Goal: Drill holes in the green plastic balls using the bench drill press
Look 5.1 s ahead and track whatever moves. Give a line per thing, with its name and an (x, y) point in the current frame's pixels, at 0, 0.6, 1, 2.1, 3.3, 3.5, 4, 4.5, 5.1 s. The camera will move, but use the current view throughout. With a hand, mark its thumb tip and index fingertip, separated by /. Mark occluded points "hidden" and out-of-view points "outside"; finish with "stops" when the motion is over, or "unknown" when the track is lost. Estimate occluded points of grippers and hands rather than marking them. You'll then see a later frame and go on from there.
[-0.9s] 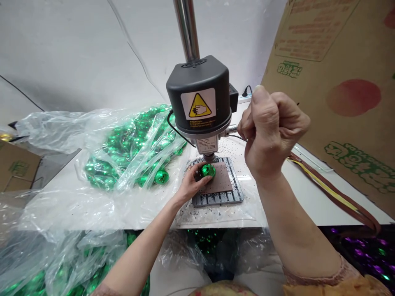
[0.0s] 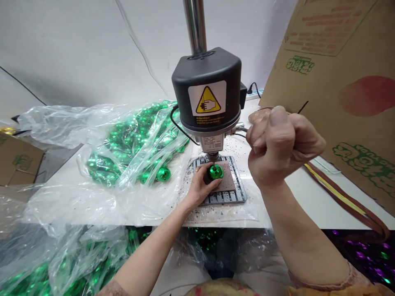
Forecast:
shiny green plastic ball: (216, 173) (216, 173) (216, 173) (216, 248) hidden hidden hidden hidden hidden
shiny green plastic ball: (164, 174) (164, 174) (164, 174) (164, 174) (208, 168) (212, 170) (213, 171) (216, 173) (217, 172)
left hand: (220, 178)/(214, 163) (221, 178)/(215, 164) (220, 178)/(215, 163) (220, 258)/(226, 243) (211, 172)/(205, 162) (215, 175)/(208, 162) (219, 176)/(212, 166) (222, 178)/(214, 166) (221, 179)/(214, 166)
right hand: (274, 111)/(267, 150) (264, 134)/(273, 163) (259, 143)/(271, 166) (271, 90)/(269, 134) (271, 98)/(265, 140) (272, 98)/(265, 139) (271, 97)/(269, 139) (269, 101)/(269, 144) (265, 130)/(272, 161)

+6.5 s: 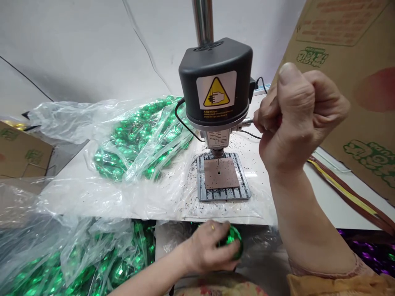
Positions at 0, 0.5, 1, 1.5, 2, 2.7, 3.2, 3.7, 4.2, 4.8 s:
shiny green plastic ball: hidden hidden (186, 139) (186, 145) (210, 164) (216, 166) (219, 169) stops
left hand: (233, 251)/(235, 236) (187, 168)/(195, 166) (185, 148)/(189, 142) (188, 144)/(190, 140) (211, 164)/(206, 156) (220, 173)/(215, 158) (224, 177)/(217, 160) stops
right hand: (284, 72)/(282, 119) (284, 78)/(276, 127) (286, 77)/(275, 128) (284, 80)/(274, 129) (288, 79)/(275, 130) (291, 84)/(273, 129) (285, 73)/(281, 126) (284, 98)/(278, 144) (279, 122)/(278, 158) (267, 134)/(278, 163)

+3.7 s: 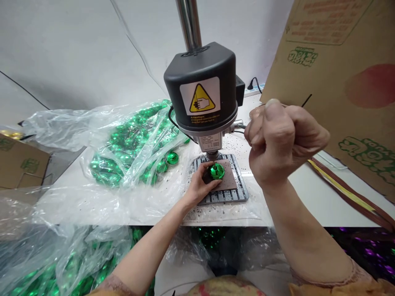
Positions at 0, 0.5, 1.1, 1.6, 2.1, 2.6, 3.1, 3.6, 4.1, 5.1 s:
shiny green plastic ball: (217, 172) (217, 172) (217, 172) (215, 172) (221, 242) hidden hidden hidden hidden hidden
shiny green plastic ball: (172, 158) (172, 158) (172, 158) (172, 158) (172, 158) (168, 155) (198, 173) (214, 171) (217, 171) (213, 171)
left hand: (222, 180)/(214, 163) (222, 180)/(214, 164) (222, 180)/(214, 165) (220, 178)/(212, 165) (223, 264)/(233, 255) (176, 161)/(179, 156) (199, 171)/(198, 160) (216, 176)/(211, 162) (222, 177)/(215, 162) (222, 179)/(215, 163)
right hand: (268, 103)/(267, 147) (265, 126)/(269, 161) (256, 137)/(270, 166) (266, 89)/(262, 133) (267, 72)/(264, 120) (267, 78)/(263, 123) (268, 76)/(264, 125) (266, 74)/(268, 125) (265, 74)/(266, 126) (258, 135)/(271, 162)

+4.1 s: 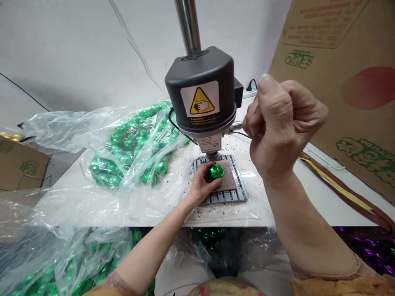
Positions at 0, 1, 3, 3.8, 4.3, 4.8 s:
shiny green plastic ball: (161, 168) (161, 168) hidden (197, 166) (207, 170) (213, 172)
right hand: (262, 77)/(264, 127) (256, 136)/(269, 162) (261, 87)/(260, 130) (262, 88)/(260, 132) (261, 88)/(261, 132) (262, 86)/(264, 132)

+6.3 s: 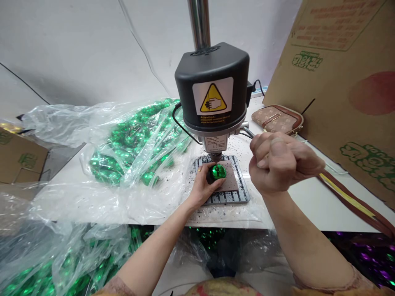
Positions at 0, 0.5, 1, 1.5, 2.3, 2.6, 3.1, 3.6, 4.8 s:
shiny green plastic ball: (218, 172) (218, 172) (231, 249) hidden hidden hidden hidden hidden hidden
shiny green plastic ball: hidden hidden hidden hidden (196, 166) (209, 167) (216, 170) (219, 173) (219, 172)
left hand: (224, 179)/(216, 164) (224, 178)/(216, 164) (235, 266)/(240, 252) (179, 169)/(189, 163) (190, 160)/(196, 157) (211, 169)/(207, 158) (219, 176)/(214, 160) (223, 180)/(217, 164) (224, 180)/(217, 164)
right hand: (267, 143)/(278, 166) (268, 137)/(276, 167) (276, 76)/(279, 123) (280, 80)/(279, 128) (281, 85)/(275, 133) (283, 86)/(275, 136) (283, 87)/(276, 135) (283, 85)/(279, 133) (269, 141)/(279, 166)

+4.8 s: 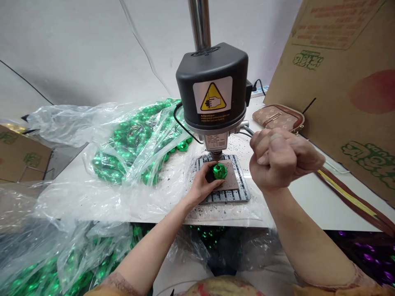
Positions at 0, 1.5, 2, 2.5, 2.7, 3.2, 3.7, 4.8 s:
drill press feed lever: (249, 131) (246, 127) (246, 125) (250, 125) (251, 124) (254, 124) (251, 124) (249, 130)
shiny green plastic ball: (220, 171) (222, 244) hidden hidden hidden hidden hidden hidden
shiny green plastic ball: (183, 146) (183, 146) (184, 146) (206, 171) (211, 174) (216, 172) (220, 171) (219, 170)
left hand: (224, 179)/(218, 163) (219, 253)/(231, 247) (187, 150)/(187, 141) (206, 175)/(203, 163) (211, 178)/(211, 164) (217, 177)/(213, 165) (224, 176)/(219, 162) (224, 177)/(217, 163)
right hand: (267, 139)/(277, 164) (279, 86)/(276, 130) (281, 86)/(276, 131) (282, 86)/(276, 136) (284, 89)/(272, 136) (292, 92)/(267, 134) (276, 71)/(275, 120) (275, 126)/(276, 158)

